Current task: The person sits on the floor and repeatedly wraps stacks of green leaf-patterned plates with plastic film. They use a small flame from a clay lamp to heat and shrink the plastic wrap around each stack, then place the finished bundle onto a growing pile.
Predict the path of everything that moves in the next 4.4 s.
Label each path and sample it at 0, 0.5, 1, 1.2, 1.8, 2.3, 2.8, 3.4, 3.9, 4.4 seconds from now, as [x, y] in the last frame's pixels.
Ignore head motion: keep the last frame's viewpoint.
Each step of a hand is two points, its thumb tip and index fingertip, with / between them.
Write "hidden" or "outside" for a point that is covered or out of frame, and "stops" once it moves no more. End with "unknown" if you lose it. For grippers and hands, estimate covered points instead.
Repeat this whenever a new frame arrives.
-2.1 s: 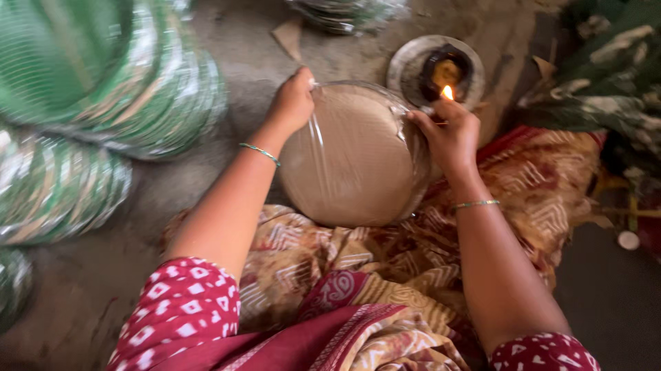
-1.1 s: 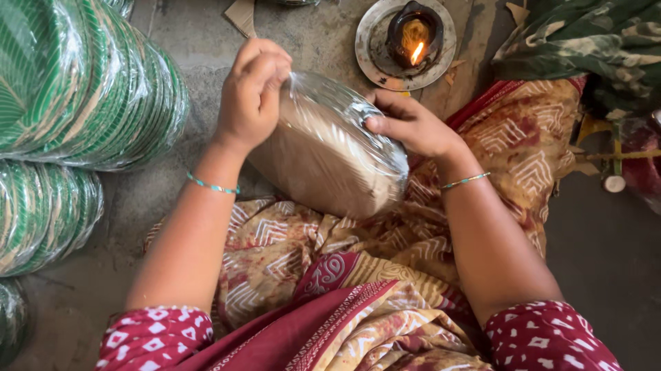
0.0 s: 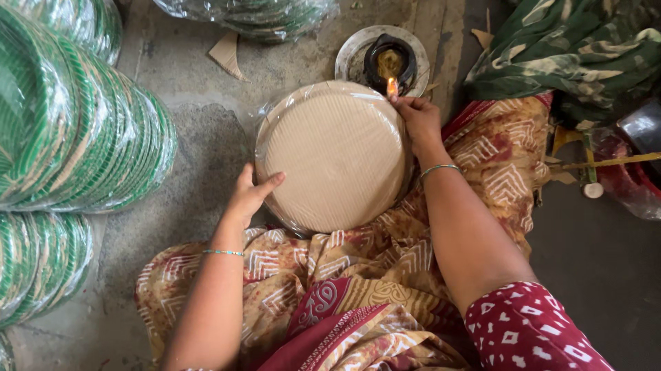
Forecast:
plastic-wrapped bundle of green leaf-patterned plates: [333, 157] [312, 158] [279, 124] [285, 120] [303, 207] [295, 107] [329, 150] [320, 164] [314, 218] [350, 158]
left hand: [283, 171]/[261, 157] [262, 177]/[239, 142] [258, 192]/[220, 145] [258, 189]/[233, 170] [150, 191]/[142, 179] [205, 110]/[200, 103] [262, 113]/[261, 110] [243, 100]/[247, 99] [321, 130]/[318, 125] [281, 161]/[274, 155]
right hand: [396, 96]/[396, 101] [386, 128]/[391, 114] [354, 159]/[358, 141] [363, 159]/[366, 163] [430, 96]/[414, 85] [393, 103]/[387, 111] [394, 106]/[389, 108] [383, 124]/[387, 106] [340, 142]/[341, 137] [421, 90]/[417, 98]

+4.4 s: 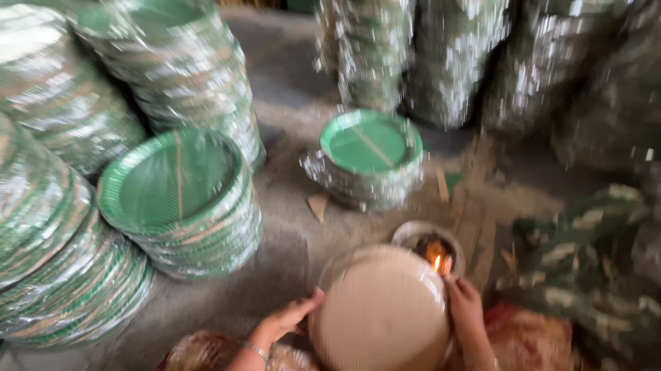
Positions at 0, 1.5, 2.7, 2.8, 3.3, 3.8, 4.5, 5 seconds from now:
plastic-wrapped bundle of green leaf-patterned plates: [380, 309] [360, 181] stops
plastic-wrapped bundle of green leaf-patterned plates: [171, 183] [157, 187] [387, 138] [380, 161] [328, 313] [330, 288] [334, 288] [332, 281]
left hand: [321, 292]/[310, 287] [181, 218]/[189, 196] [366, 94]/[361, 114] [370, 97]/[374, 108] [252, 222]/[263, 225] [243, 322]/[243, 323] [250, 327]/[251, 320] [242, 322]/[241, 318]
right hand: [444, 274]/[440, 280] [429, 289]/[427, 287] [388, 296]/[395, 273] [403, 292]/[413, 262] [421, 282]/[409, 279] [377, 349]/[377, 344] [381, 356]/[388, 343] [373, 367]/[377, 364]

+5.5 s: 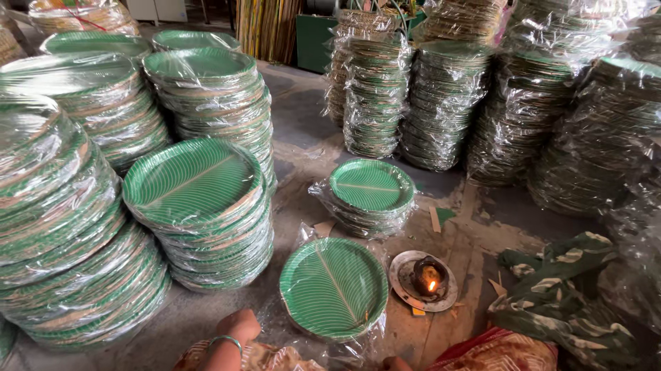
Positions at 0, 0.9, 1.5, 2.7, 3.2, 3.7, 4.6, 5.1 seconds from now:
plastic-wrapped bundle of green leaf-patterned plates: [334, 288] [332, 286] [338, 285] [330, 284] [334, 284] [333, 288] [333, 272] [333, 281]
left hand: [249, 323]/[248, 322] [248, 324]/[246, 324] [252, 324]/[250, 323] [255, 324]/[251, 324] [254, 330]/[243, 330] [258, 318]/[241, 320] [292, 296]/[288, 305] [291, 309]/[292, 313]
right hand: [369, 365]/[376, 365] [376, 365]/[378, 364] [392, 333]/[396, 326] [357, 358]/[360, 350] [387, 355]/[389, 354] [402, 353]/[407, 350] [384, 309]/[379, 313] [389, 321]/[382, 320]

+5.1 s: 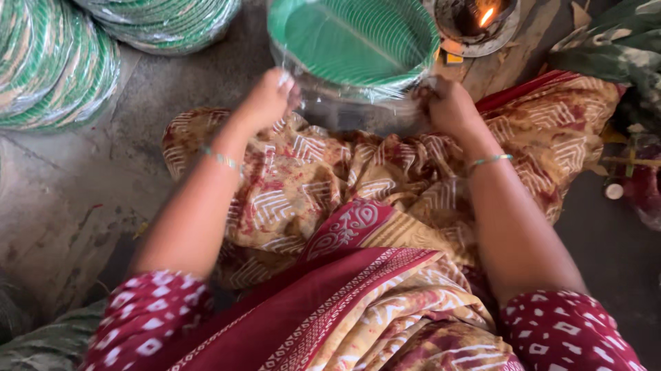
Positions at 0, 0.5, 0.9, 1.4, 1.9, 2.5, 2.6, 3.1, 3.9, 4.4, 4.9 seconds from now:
plastic-wrapped bundle of green leaf-patterned plates: [353, 39] outside [348, 62] [371, 79] [381, 50] [389, 65] [390, 70] [373, 77] [365, 106] [381, 92] [348, 47]
left hand: [296, 80]/[298, 86] outside outside outside outside outside outside [328, 52]/[311, 44] [314, 102]/[286, 34] [334, 104]/[327, 42] [311, 83]/[314, 61]
right hand: [426, 96]/[416, 95] outside [449, 4]/[454, 7] [455, 51]/[463, 48] [448, 56]/[457, 28] [415, 5]/outside [453, 5]/[455, 4] [453, 55]/[450, 55] [440, 83]/[432, 66] [471, 67]/[460, 72] unknown

